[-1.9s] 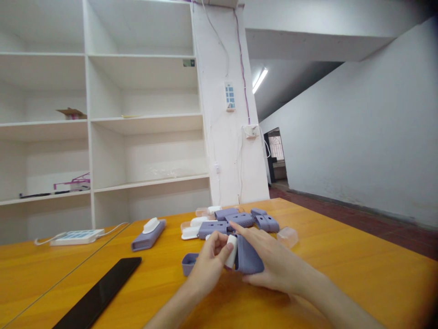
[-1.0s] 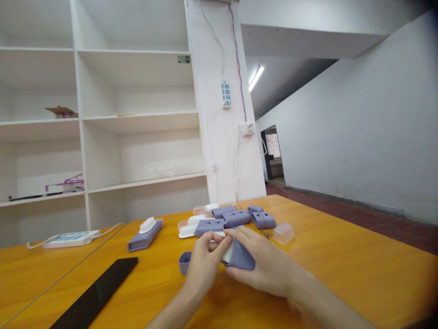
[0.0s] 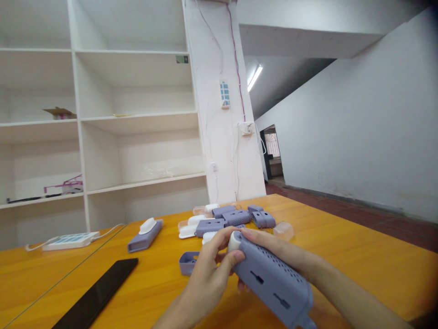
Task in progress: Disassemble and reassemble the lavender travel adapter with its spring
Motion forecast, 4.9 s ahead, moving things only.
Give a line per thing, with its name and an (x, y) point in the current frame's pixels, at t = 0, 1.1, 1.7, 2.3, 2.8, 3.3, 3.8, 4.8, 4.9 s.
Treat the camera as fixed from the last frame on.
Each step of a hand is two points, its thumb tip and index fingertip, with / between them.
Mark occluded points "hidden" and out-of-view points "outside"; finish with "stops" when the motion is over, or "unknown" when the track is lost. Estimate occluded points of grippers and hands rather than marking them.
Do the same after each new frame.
lavender slotted housing: (271, 279) (249, 252) (250, 259) (249, 258) (247, 256) (251, 247) (253, 229) (256, 236) (258, 237)
white roller: (235, 241) (237, 253) (238, 260) (236, 259) (234, 258) (229, 249) (231, 225) (239, 231) (240, 232)
left hand: (243, 250)/(244, 235) (238, 257)/(241, 261) (243, 260)/(242, 266) (243, 269)/(238, 262) (244, 265)/(243, 245) (231, 233)/(231, 241) (208, 220)/(215, 218) (206, 251)/(206, 241) (202, 267)/(203, 242)
right hand: (244, 227)/(229, 251) (240, 274)/(240, 251) (241, 280)/(242, 262) (240, 281)/(243, 261) (244, 278)/(231, 250) (256, 275)/(237, 231) (251, 251)/(243, 216) (255, 251)/(251, 220) (256, 254)/(251, 225)

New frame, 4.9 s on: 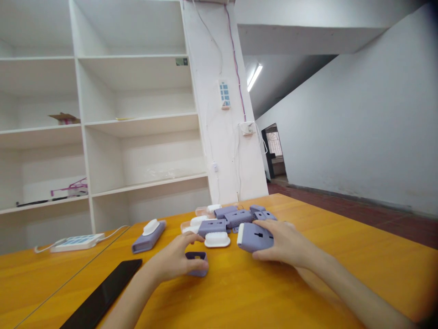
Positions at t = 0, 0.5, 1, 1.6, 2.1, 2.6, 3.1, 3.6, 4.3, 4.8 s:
lavender slotted housing: (258, 239) (258, 258) stops
white roller: (241, 233) (236, 243) stops
lavender end cap: (197, 265) (190, 253) (182, 250) (178, 248) stops
metal coil spring: hidden hidden (267, 235) (266, 232) (275, 214) (284, 199) (290, 207) (283, 208) (278, 212) (278, 213)
left hand: (204, 268)/(205, 243) (191, 261)/(189, 249) (173, 249)/(187, 229) (242, 286)/(262, 256) (239, 282)/(252, 256) (235, 280)/(251, 256) (219, 249)/(228, 238) (189, 244)/(187, 232) (224, 225)/(228, 222) (254, 231)/(253, 225)
right hand: (257, 255)/(253, 225) (246, 249)/(246, 233) (285, 222)/(278, 221) (278, 236)/(261, 230) (269, 213)/(264, 210) (286, 198)/(281, 199) (290, 198)/(281, 200) (279, 195)/(275, 202) (266, 205)/(266, 206) (267, 209)/(265, 210)

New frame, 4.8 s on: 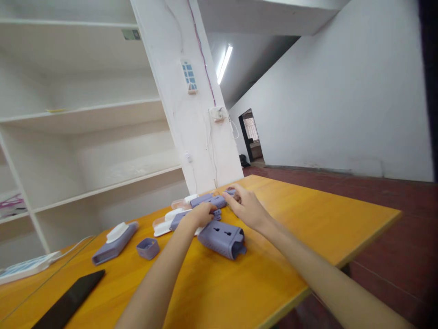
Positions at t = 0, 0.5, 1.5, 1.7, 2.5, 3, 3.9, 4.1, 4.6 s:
metal coil spring: (235, 196) (229, 202) (182, 269) (184, 274) (171, 313) (175, 312) (172, 315) (172, 315) (164, 321)
small lavender slotted plate: (217, 214) (215, 215) (187, 262) (187, 268) (180, 292) (181, 292) (179, 294) stops
left hand: (220, 216)/(220, 210) (216, 219)/(214, 214) (177, 261)/(183, 249) (171, 274)/(174, 249) (154, 315)/(166, 279) (150, 320)/(165, 278) (152, 321)/(166, 277) (151, 321)/(166, 277) (162, 320)/(166, 280)
right hand: (224, 193)/(224, 194) (218, 200)/(221, 200) (179, 282)/(166, 268) (176, 287)/(163, 274) outside/(154, 313) outside/(156, 312) outside/(152, 310) outside/(153, 308) outside/(152, 308)

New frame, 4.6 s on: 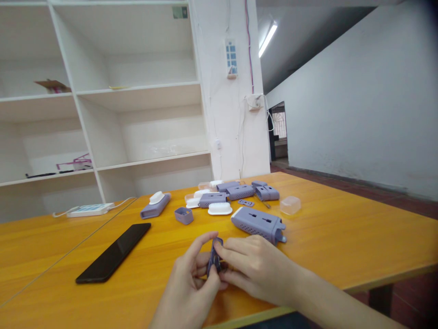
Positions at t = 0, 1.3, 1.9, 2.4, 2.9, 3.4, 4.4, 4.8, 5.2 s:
left hand: (231, 262)/(222, 237) (214, 259)/(213, 235) (211, 265)/(216, 237) (209, 267)/(215, 238) (209, 270)/(216, 239) (209, 272)/(215, 239) (209, 272)/(216, 241) (208, 270)/(215, 243) (208, 274)/(216, 243)
right hand: (220, 272)/(213, 253) (219, 272)/(219, 270) (219, 272)/(220, 269) (219, 269)/(218, 269) (218, 266)/(217, 268) (220, 262)/(220, 266) (221, 263)/(224, 269) (220, 269)/(222, 271) (219, 267)/(224, 274)

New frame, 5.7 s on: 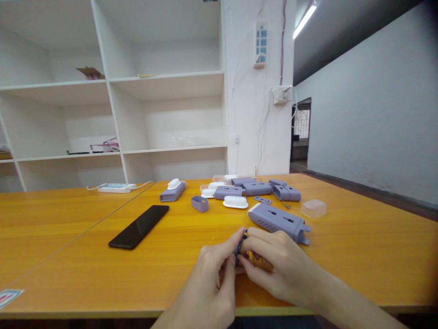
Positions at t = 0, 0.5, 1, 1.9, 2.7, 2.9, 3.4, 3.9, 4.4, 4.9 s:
left hand: (235, 261)/(243, 232) (235, 258)/(243, 232) (234, 260)/(242, 233) (233, 260)/(243, 232) (243, 262)/(251, 234) (244, 263)/(252, 236) (245, 262)/(255, 236) (246, 259)/(256, 236) (244, 256)/(253, 238) (245, 255)/(254, 241)
right hand: (246, 259)/(247, 265) (244, 255)/(247, 264) (249, 260)/(251, 266) (248, 259)/(247, 266) (248, 260)/(252, 269) (251, 263)/(254, 269) (254, 263)/(254, 269) (252, 261)/(256, 267) stops

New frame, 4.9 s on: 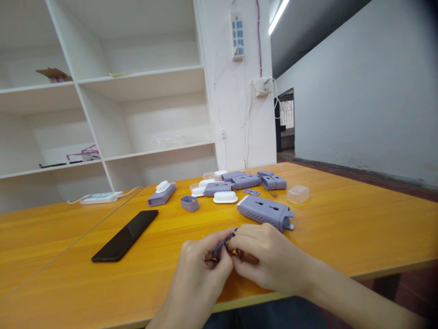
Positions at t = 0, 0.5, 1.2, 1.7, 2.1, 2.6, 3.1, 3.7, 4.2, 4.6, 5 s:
metal coil spring: (242, 255) (251, 274) (259, 240) (258, 229) (250, 258) (248, 269) (250, 272) (250, 272) (258, 273) (257, 274) (257, 277)
small lavender slotted plate: (222, 247) (222, 245) (212, 223) (214, 231) (213, 235) (215, 243) (215, 246) stops
left hand: (228, 251)/(238, 235) (214, 254)/(230, 239) (217, 227)/(223, 235) (213, 227)/(220, 249) (213, 227)/(215, 259) (211, 235)/(214, 265) (211, 235)/(215, 270) (210, 235)/(212, 272) (212, 237)/(213, 271) stops
right hand: (234, 256)/(236, 262) (234, 227)/(232, 221) (217, 216)/(214, 225) (220, 229)/(213, 218) (221, 252)/(211, 234) (225, 249)/(216, 246) (224, 253)/(216, 249) (227, 254)/(210, 247) (231, 252)/(210, 245) (231, 252)/(209, 248) (233, 252)/(219, 256)

